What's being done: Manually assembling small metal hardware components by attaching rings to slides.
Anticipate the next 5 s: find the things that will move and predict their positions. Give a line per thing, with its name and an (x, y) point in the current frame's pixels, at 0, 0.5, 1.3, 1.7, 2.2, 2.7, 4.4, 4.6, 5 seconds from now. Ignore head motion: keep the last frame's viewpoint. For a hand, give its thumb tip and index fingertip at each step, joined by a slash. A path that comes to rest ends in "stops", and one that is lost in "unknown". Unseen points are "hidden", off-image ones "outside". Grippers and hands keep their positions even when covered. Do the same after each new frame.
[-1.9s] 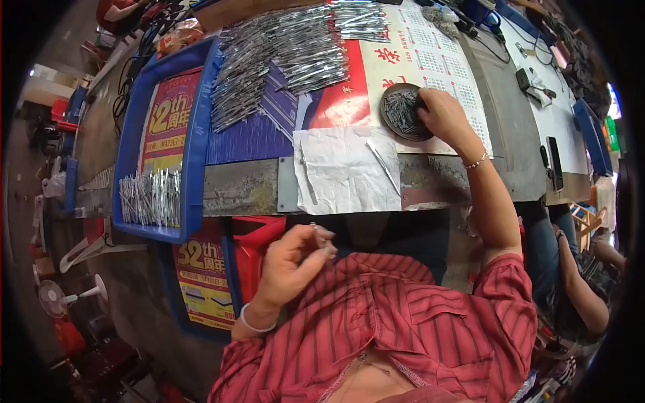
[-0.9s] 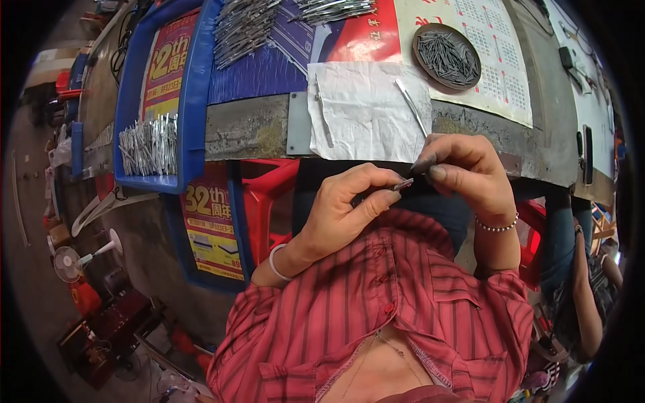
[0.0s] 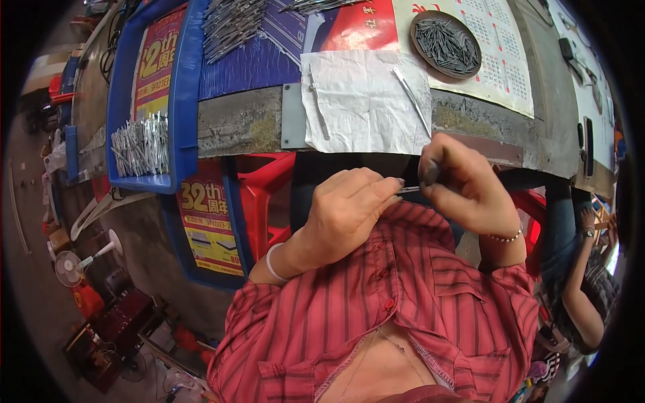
slim silver metal slide: (405, 190) (405, 183) (407, 170) (416, 154) (418, 61) outside hidden hidden hidden
left hand: (390, 197)/(397, 182) (386, 194)/(392, 176) (387, 184)/(395, 163) (395, 170)/(404, 148) (401, 73)/(414, 57) outside outside (122, 198)/(117, 191) (171, 134)/(169, 128)
right hand: (431, 194)/(435, 179) (427, 176)/(430, 175) (420, 165)/(429, 170) (427, 149)/(429, 155) (472, 123)/(469, 120) (474, 134)/(484, 128) (490, 115)/(491, 116) (494, 116)/(495, 116) (489, 113)/(491, 111)

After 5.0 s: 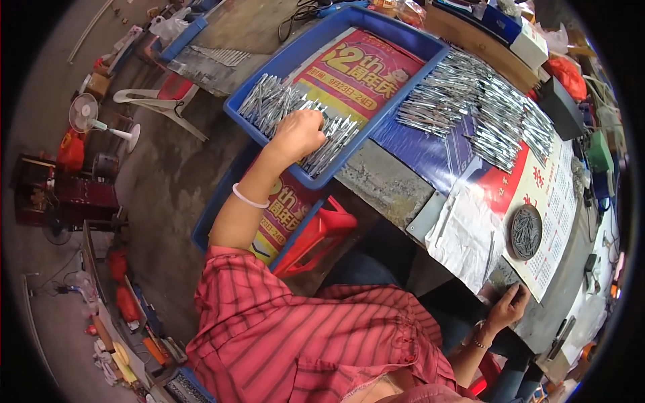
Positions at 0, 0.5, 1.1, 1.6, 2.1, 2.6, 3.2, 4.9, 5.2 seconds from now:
slim silver metal slide: hidden hidden (307, 116) (384, 210) (441, 274) (460, 291) (463, 300) (459, 302) (458, 302)
small dark metal pin: hidden hidden hidden hidden hidden (513, 261) (482, 305) (477, 308) (474, 306)
left hand: (318, 131)/(316, 124) (316, 134)/(313, 127) (307, 131)/(304, 123) (379, 215)/(384, 202) (435, 279)/(441, 272) (450, 294)/(458, 288) (454, 302)/(460, 296) stops
right hand: (517, 286)/(519, 285) (514, 285)/(515, 285) (512, 284)/(514, 283) (527, 247)/(534, 236) (526, 232)/(528, 231) (520, 266)/(516, 261) (489, 308)/(494, 297) (481, 311)/(491, 303) (478, 308)/(489, 302)

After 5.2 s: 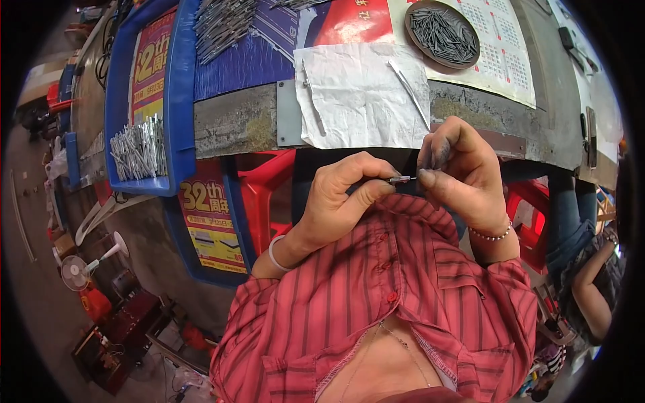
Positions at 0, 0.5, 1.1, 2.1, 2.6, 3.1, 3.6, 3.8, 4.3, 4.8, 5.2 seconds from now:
slim silver metal slide: (397, 180) (400, 195) (406, 191) (410, 177) (413, 166) (419, 149) (426, 117) (424, 76) outside hidden hidden
left hand: (387, 185)/(391, 177) (387, 200)/(389, 189) (393, 200)/(394, 188) (392, 187)/(397, 171) (393, 181)/(399, 159) (399, 166)/(407, 143) (405, 133)/(413, 113) (406, 86)/(413, 68) outside outside (134, 127)/(133, 120)
right hand: (422, 177)/(434, 159) (424, 195)/(431, 184) (435, 185)/(433, 176) (427, 167)/(428, 168) (428, 157)/(429, 163) (432, 140)/(433, 147) (441, 107)/(437, 116) (476, 106)/(472, 103) (475, 119)/(480, 117) (478, 117)/(481, 115) (489, 106)/(488, 104)

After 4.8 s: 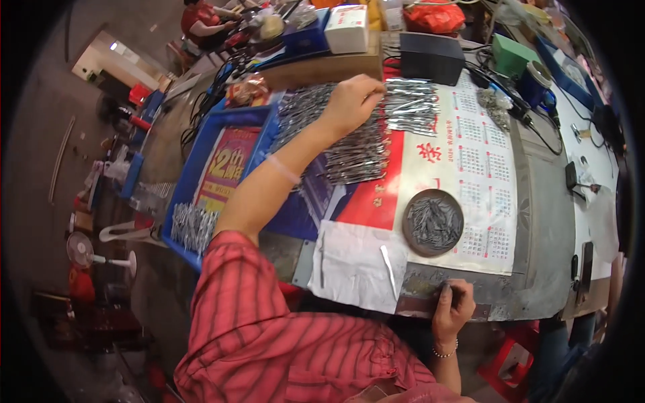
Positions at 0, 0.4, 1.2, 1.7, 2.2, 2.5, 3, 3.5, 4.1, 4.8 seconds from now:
slim silver metal slide: hidden hidden hidden (215, 268) (338, 313) (345, 312) (355, 322) stops
left hand: (377, 98)/(380, 92) (201, 224)/(202, 217) (224, 230)/(220, 228) (216, 271)/(216, 261) (334, 319)/(341, 309) (338, 321)/(346, 309) (348, 326)/(352, 319) unknown
right hand: (446, 288)/(448, 286) (460, 277)/(461, 274) (461, 274)/(461, 274) (448, 223)/(454, 213) (449, 215)/(453, 210) (442, 219)/(444, 218) (371, 326)/(369, 314) (368, 328)/(369, 316) (366, 325)/(375, 313) (372, 319)/(375, 318)

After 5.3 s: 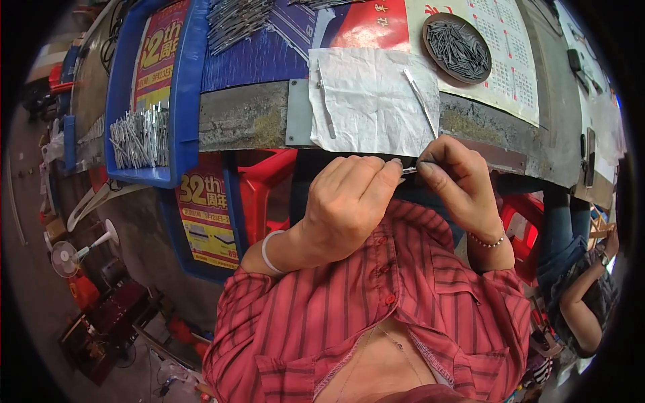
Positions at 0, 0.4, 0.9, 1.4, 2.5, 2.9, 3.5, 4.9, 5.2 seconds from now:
slim silver metal slide: (407, 170) (412, 160) (426, 129) outside hidden hidden hidden hidden hidden
slim silver metal slide: hidden hidden hidden hidden hidden hidden (211, 171) (420, 169) (429, 175)
left hand: (385, 183)/(391, 165) (390, 175)/(397, 154) (405, 137)/(416, 121) outside (150, 139)/(148, 134) (174, 130)/(171, 127) (215, 176)/(203, 157) (408, 180)/(413, 169) (413, 187)/(417, 175)
right hand: (422, 168)/(427, 169) (426, 158)/(430, 163) (455, 126)/(448, 127) (467, 143)/(479, 138) (490, 123)/(489, 121) (491, 123)/(492, 120) (470, 56)/(472, 42) (439, 147)/(441, 142) (461, 146)/(460, 140)

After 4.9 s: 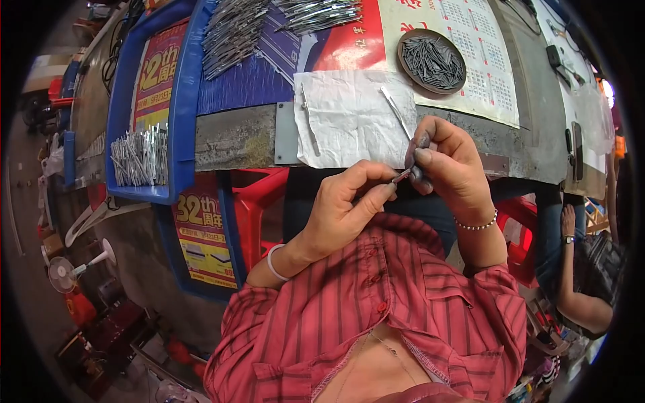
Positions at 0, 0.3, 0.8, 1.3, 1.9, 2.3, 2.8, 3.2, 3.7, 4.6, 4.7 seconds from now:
slim silver metal slide: (399, 177) (407, 182) (406, 182) (399, 183) (400, 179) (400, 169) (416, 145) (415, 37) outside hidden hidden
right hand: (414, 155)/(417, 150) (434, 151)/(433, 146) (432, 160)/(431, 158) (414, 180)/(418, 173) (418, 168)/(416, 171) (416, 157)/(413, 165) (432, 136)/(425, 140) (471, 135)/(468, 129) (454, 140)/(461, 136) (471, 123)/(469, 116) (469, 123)/(468, 117)

